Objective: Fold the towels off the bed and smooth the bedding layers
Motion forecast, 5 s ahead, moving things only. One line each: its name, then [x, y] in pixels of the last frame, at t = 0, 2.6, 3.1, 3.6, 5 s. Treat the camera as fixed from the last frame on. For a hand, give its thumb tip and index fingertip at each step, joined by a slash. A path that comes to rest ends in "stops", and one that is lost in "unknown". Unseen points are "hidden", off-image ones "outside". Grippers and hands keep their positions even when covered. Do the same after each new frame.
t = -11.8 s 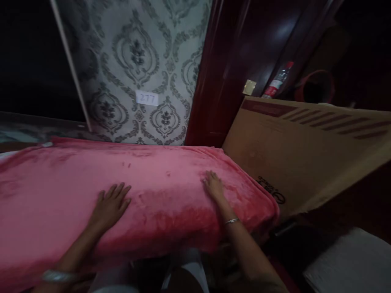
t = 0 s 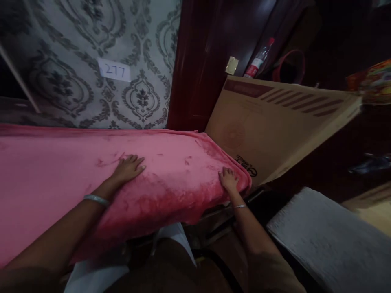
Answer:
pink fleece blanket: [125, 179] [134, 174] [128, 180] [120, 188] [118, 190]
right hand: [220, 172]/[223, 168] [205, 160]/[207, 156] unknown

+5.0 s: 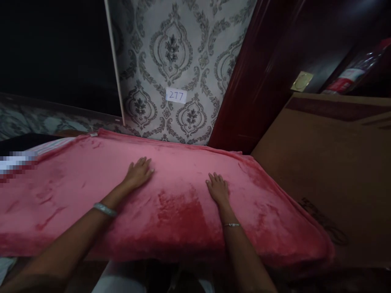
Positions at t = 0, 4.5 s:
pink fleece blanket: [159, 195] [167, 193]
right hand: [208, 181]/[210, 174] [192, 173]/[194, 166]

